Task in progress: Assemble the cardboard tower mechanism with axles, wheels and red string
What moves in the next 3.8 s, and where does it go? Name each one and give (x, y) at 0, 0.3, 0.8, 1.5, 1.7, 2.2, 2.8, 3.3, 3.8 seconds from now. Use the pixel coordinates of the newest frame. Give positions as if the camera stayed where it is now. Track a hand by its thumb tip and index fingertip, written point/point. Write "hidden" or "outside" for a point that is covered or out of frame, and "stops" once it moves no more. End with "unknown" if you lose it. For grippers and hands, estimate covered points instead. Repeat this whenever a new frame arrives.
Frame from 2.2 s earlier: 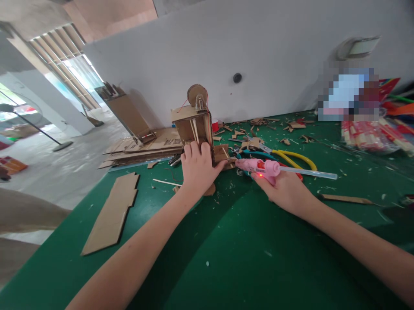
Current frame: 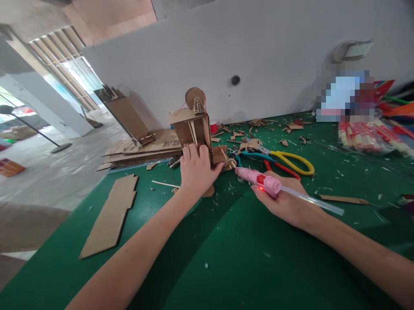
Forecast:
cardboard tower mechanism: (196, 134) (196, 134) (196, 134) (196, 134) (196, 134) (197, 134) (204, 136) (205, 138) (201, 142)
pink hot glue gun: (260, 180) (263, 175) (258, 171) (257, 172) (257, 171) (259, 171) (290, 153) (322, 125) (311, 133)
wooden axle with cardboard pulley: hidden hidden hidden hidden hidden hidden (225, 166) (217, 170) (209, 173)
left hand: (221, 163)/(205, 153) (220, 164)/(206, 153) (219, 166)/(207, 153) (219, 165)/(207, 154) (218, 167)/(206, 154) (216, 166)/(207, 154) (211, 150)/(203, 154) (204, 149)/(201, 153) (195, 150)/(199, 146)
right hand: (256, 187)/(261, 189) (259, 182)/(267, 191) (253, 177)/(258, 191) (253, 178)/(262, 191) (252, 178)/(262, 191) (253, 179)/(264, 192) (274, 162)/(274, 177) (305, 139)/(307, 149) (303, 146)/(312, 148)

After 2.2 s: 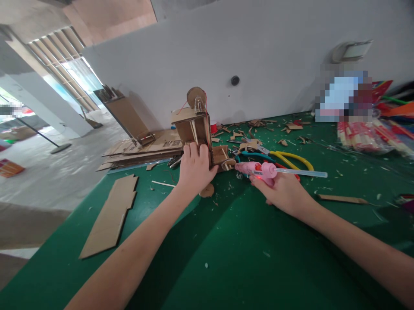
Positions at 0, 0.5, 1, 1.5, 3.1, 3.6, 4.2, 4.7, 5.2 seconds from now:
cardboard tower mechanism: (197, 134) (204, 136) (205, 138) (201, 142) (207, 139) (204, 138) (201, 140) (204, 139) (213, 138)
pink hot glue gun: (258, 170) (287, 153) (319, 125) (309, 134) (288, 132) stops
bunch of yellow, red and teal scissors and cutters: (278, 159) (278, 159) (278, 159) (278, 159) hidden (256, 143) (241, 138) (230, 137) (241, 136)
wooden axle with cardboard pulley: hidden (225, 166) (217, 170) (209, 172) stops
left hand: (216, 166)/(207, 154) (211, 150)/(203, 154) (204, 149)/(200, 153) (195, 150)/(198, 146) (199, 147)/(203, 140) (197, 147)/(200, 148) (194, 150)/(198, 146) (197, 148)/(200, 148) (206, 147)/(207, 148)
right hand: (253, 178)/(263, 192) (273, 162)/(274, 177) (304, 139)/(306, 149) (302, 146)/(311, 148) unknown

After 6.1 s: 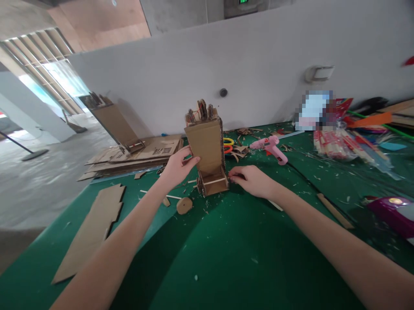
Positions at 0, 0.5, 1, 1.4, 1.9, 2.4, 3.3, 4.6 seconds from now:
round cardboard wheel: (184, 205) (184, 205) (186, 205) (185, 205) (205, 198) (227, 169) (230, 181) hidden
wooden axle with cardboard pulley: (212, 182) (211, 182) (213, 182) (213, 182) (213, 182) hidden hidden (209, 192)
left hand: (199, 157)/(203, 155) (201, 158)/(203, 149) (184, 208)/(174, 201) (177, 211)/(175, 207) (203, 195)/(194, 206) (219, 175)/(221, 172) (223, 182)/(221, 185) (207, 162)/(203, 148)
right hand: (232, 177)/(228, 179) (234, 177)/(230, 179) (247, 184)/(247, 183) (234, 182)/(231, 171) (224, 193)/(218, 180) (237, 175)/(227, 162) (229, 182)/(237, 184) (229, 180)/(226, 185)

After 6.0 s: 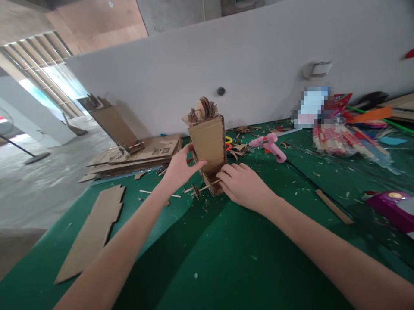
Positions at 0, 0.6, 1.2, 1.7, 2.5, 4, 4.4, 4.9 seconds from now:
round cardboard wheel: hidden (247, 163) (231, 172) (228, 173) (227, 177) (222, 179) stops
left hand: (205, 161)/(200, 145) (212, 173)/(204, 174) (217, 181)/(218, 182) (215, 181)/(213, 185) (217, 182)/(216, 185) (215, 178)/(214, 183) stops
right hand: (226, 181)/(221, 181) (242, 165)/(236, 149) (237, 176)/(223, 168) (228, 176)/(222, 162) (227, 180)/(221, 172) (225, 185)/(218, 170) stops

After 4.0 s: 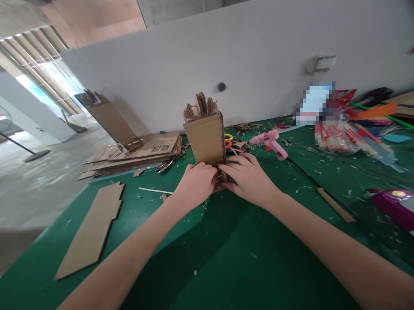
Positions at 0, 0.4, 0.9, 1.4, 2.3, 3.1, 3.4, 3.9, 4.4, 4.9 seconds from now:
left hand: (215, 176)/(214, 181) (214, 178)/(213, 183) (214, 178)/(215, 183) (213, 179)/(215, 184) (213, 178)/(214, 183) (214, 177)/(211, 183) (203, 178)/(203, 176) (183, 195)/(175, 200) (184, 193)/(178, 199) (188, 193)/(182, 197)

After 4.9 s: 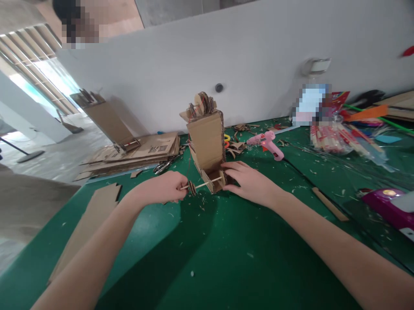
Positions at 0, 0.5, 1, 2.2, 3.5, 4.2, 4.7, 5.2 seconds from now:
left hand: (186, 193)/(180, 198) (189, 191)/(186, 199) (187, 191)/(183, 199) (191, 196)/(185, 204) (191, 190)/(191, 198) (194, 191)/(192, 193) (194, 193)/(194, 191) (198, 194)/(195, 181)
right hand: (225, 186)/(221, 174) (221, 191)/(219, 181) (222, 190)/(219, 161) (231, 179)/(223, 172) (229, 180)/(221, 175) (233, 178)/(229, 180) stops

